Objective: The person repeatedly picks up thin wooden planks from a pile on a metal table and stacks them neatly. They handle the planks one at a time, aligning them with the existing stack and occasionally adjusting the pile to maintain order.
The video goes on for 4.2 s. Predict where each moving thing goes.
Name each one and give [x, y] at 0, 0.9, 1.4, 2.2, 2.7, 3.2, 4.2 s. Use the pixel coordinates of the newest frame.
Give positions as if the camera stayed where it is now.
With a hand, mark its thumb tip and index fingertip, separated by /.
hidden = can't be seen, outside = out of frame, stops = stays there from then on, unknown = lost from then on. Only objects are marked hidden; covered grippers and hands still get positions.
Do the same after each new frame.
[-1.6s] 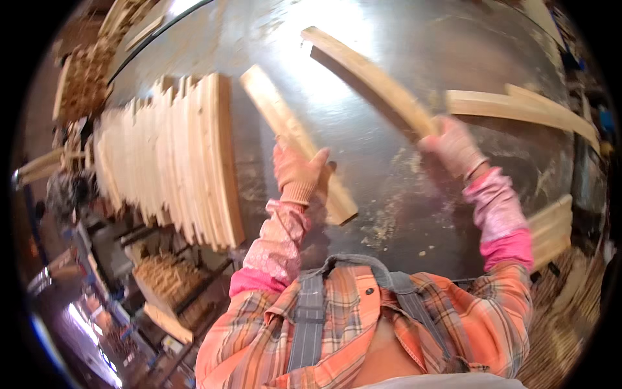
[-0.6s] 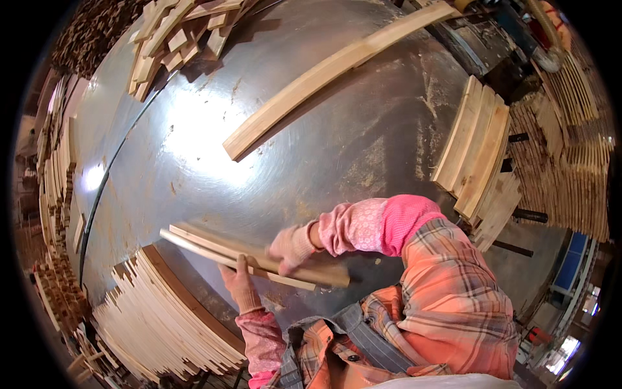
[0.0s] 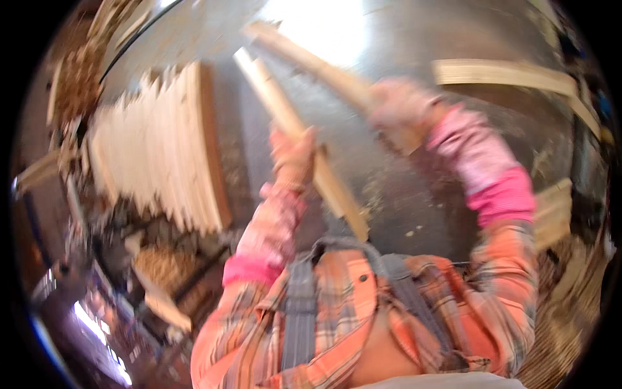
pale wooden plank: [294, 144] [285, 148] [175, 32] [239, 147] [231, 146] stops
pale wooden plank: [307, 148] [301, 149] [176, 17] [245, 147] [238, 145] stops
pale wooden plank: [332, 78] [319, 156] [80, 117] [242, 155] [246, 142] stops
pale wooden plank: hidden [392, 77] [392, 77] [392, 77] [392, 77] [392, 77] [305, 25]
left hand: [315, 132]/[288, 126] [277, 121]/[264, 113] [185, 134]/[145, 90] [225, 175]/[226, 161] [199, 222]/[195, 211] [211, 233]/[202, 219] [241, 172]/[230, 150]
right hand: [380, 126]/[383, 114] [281, 101]/[298, 101] [213, 81]/[219, 56] [265, 158]/[271, 144] [259, 162]/[259, 150] [264, 175]/[263, 161] [364, 19]/outside

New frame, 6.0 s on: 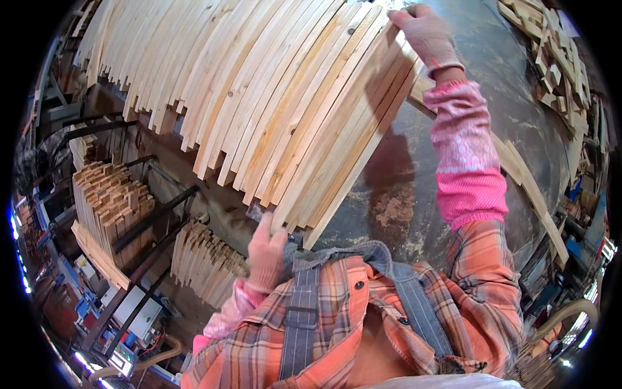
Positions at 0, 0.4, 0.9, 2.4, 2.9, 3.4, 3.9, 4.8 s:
knotty wooden plank: [335, 126] [305, 119] [308, 110] [197, 218] [115, 209] [106, 242] [96, 236] [106, 250]
left hand: [282, 234]/[270, 218] [255, 235]/[233, 212] [264, 207]/[239, 166] [232, 255]/[240, 236] [108, 217]/[111, 212] [102, 246]/[100, 251] [103, 246]/[103, 251] [98, 234]/[94, 235]
right hand: [398, 15]/[406, 14] [410, 56]/[421, 41] [346, 146]/[359, 132] [257, 295]/[254, 256] [210, 253]/[200, 219] [184, 228]/[182, 201] [177, 229]/[175, 201] [173, 228]/[179, 217]

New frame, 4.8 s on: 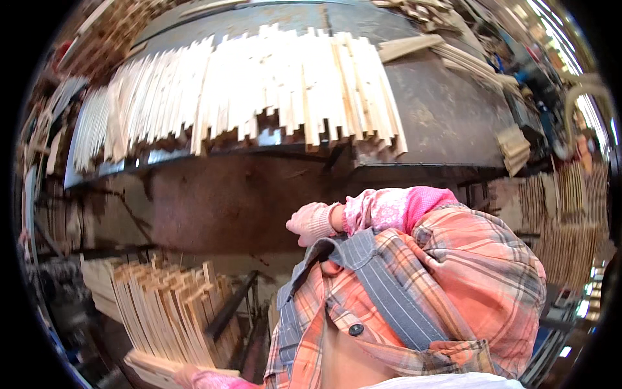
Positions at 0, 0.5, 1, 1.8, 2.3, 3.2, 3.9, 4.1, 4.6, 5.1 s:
pale wooden plank: [408, 47] [408, 47] [421, 42] [411, 54] [410, 72] [392, 98] [387, 92] [383, 92] [383, 92] hidden
small bunch of wooden planks: [468, 65] [468, 65] [476, 55] [465, 53] [448, 66] [405, 93] [395, 97] [390, 94] stops
pale wooden plank: hidden [457, 72] [457, 72] [457, 72] [457, 72] [457, 72] [443, 89] [415, 98] [399, 102] [399, 102]
pale wooden plank: hidden hidden [454, 94] [454, 94] [454, 94] [454, 94] [454, 94] [454, 94] [439, 79] [411, 82]
left hand: [161, 347]/[154, 351] [132, 239]/[116, 242] [395, 73]/[377, 51] [404, 70]/[396, 66] [415, 88]/[410, 87] [404, 116]/[380, 107] [403, 108]/[377, 90] [403, 105]/[376, 87] [407, 109]/[377, 92] [408, 109]/[381, 92]
right hand: [306, 242]/[305, 231] [385, 139]/[392, 129] [454, 72]/[462, 64] [449, 76]/[453, 69] [434, 89]/[444, 88] [410, 125]/[409, 117] [446, 100]/[444, 96] [416, 99]/[412, 98] [442, 83]/[442, 82] [417, 91]/[420, 89]

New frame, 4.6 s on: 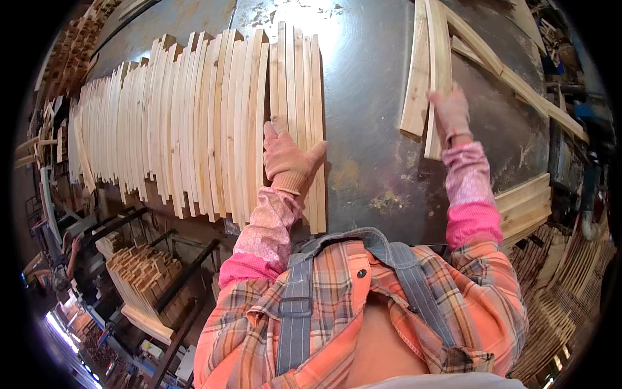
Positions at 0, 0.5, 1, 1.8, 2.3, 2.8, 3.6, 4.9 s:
pale wooden plank: [440, 73] [371, 79] [323, 113] [323, 113] hidden hidden hidden hidden
pale wooden plank: [418, 66] [418, 66] [417, 24] hidden hidden hidden hidden hidden
pale wooden plank: [468, 37] [468, 37] [468, 37] [422, 99] [336, 100] [336, 100] hidden hidden
pale wooden plank: [505, 78] [505, 78] [505, 78] [505, 78] [478, 67] [382, 95] [352, 103] hidden
pale wooden plank: hidden hidden [574, 112] [574, 112] [574, 112] [574, 112] [539, 70] hidden
pale wooden plank: hidden hidden hidden [559, 116] [559, 116] [559, 116] [559, 116] [373, 121]
left hand: [320, 147]/[271, 121] [324, 146]/[282, 118] [329, 121]/[308, 90] [322, 121]/[302, 88] [337, 121]/[313, 84] [337, 115]/[311, 80] unknown
right hand: [427, 91]/[436, 85] [366, 104]/[383, 94] [407, 59]/[426, 49] [415, 135]/[422, 110] [456, 66]/[481, 78] [371, 140]/[384, 122] [399, 104]/[414, 86] [368, 94]/[379, 99]

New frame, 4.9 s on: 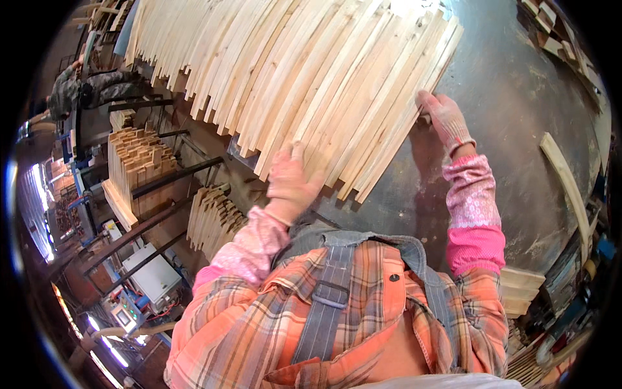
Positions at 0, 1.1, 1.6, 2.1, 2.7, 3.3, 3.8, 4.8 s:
wide bundle of wooden planks: [364, 102] [390, 115] [450, 75] [371, 104] [356, 129] [349, 100] [328, 77] [222, 19]
long row of wooden planks: [228, 58] [228, 58] [228, 58] [228, 58] [228, 58] [187, 28] [191, 28] [175, 8]
left hand: [316, 173]/[296, 141] [343, 75]/[354, 63] [361, 115]/[387, 62] [321, 81]/[323, 56] [279, 95]/[282, 79] [393, 186]/[396, 147] [372, 139]/[376, 106] [244, 36]/[244, 20]
right hand: [422, 91]/[431, 103] [460, 87]/[469, 90] [501, 156]/[514, 143] [426, 134]/[438, 122] [427, 141]/[424, 141] [399, 139]/[404, 152] [388, 104]/[397, 119] [314, 16]/[326, 6]

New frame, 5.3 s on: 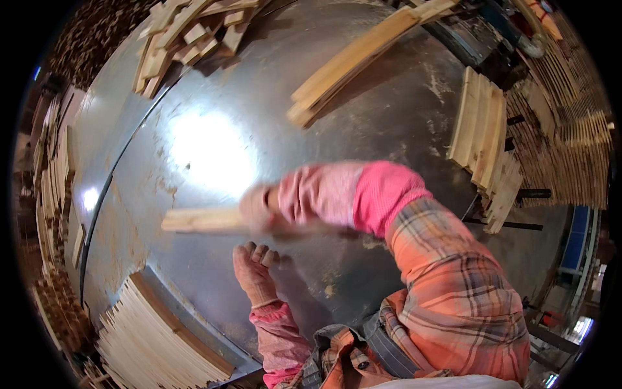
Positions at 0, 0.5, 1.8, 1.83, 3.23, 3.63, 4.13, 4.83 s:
pale wooden plank: [243, 220] [246, 93] hidden hidden hidden hidden hidden hidden
tan wooden plank: [352, 54] [352, 54] [235, 332] [239, 332] [226, 301] [217, 306] [211, 296] [210, 377]
pale wooden plank: hidden hidden [255, 281] [251, 291] [238, 271] [232, 279] [227, 274] [220, 320]
pale wooden plank: hidden hidden [289, 247] [289, 247] [252, 270] [239, 283] [231, 274] [228, 326]
pale wooden plank: hidden hidden [291, 177] [291, 177] [291, 177] [291, 177] [190, 165] [274, 241]
left hand: [244, 253]/[248, 248] [240, 126]/[239, 119] [235, 293]/[235, 296] [239, 293]/[236, 296] [252, 279]/[240, 282] [260, 282]/[224, 287] [260, 284]/[225, 287] [190, 325]/[194, 313]
right hand: [257, 222]/[260, 212] [322, 128]/[326, 131] [267, 299]/[273, 289] [266, 307]/[270, 294] [279, 286]/[268, 261] [254, 204]/[268, 187] [215, 190]/[225, 178] [327, 262]/[324, 246]

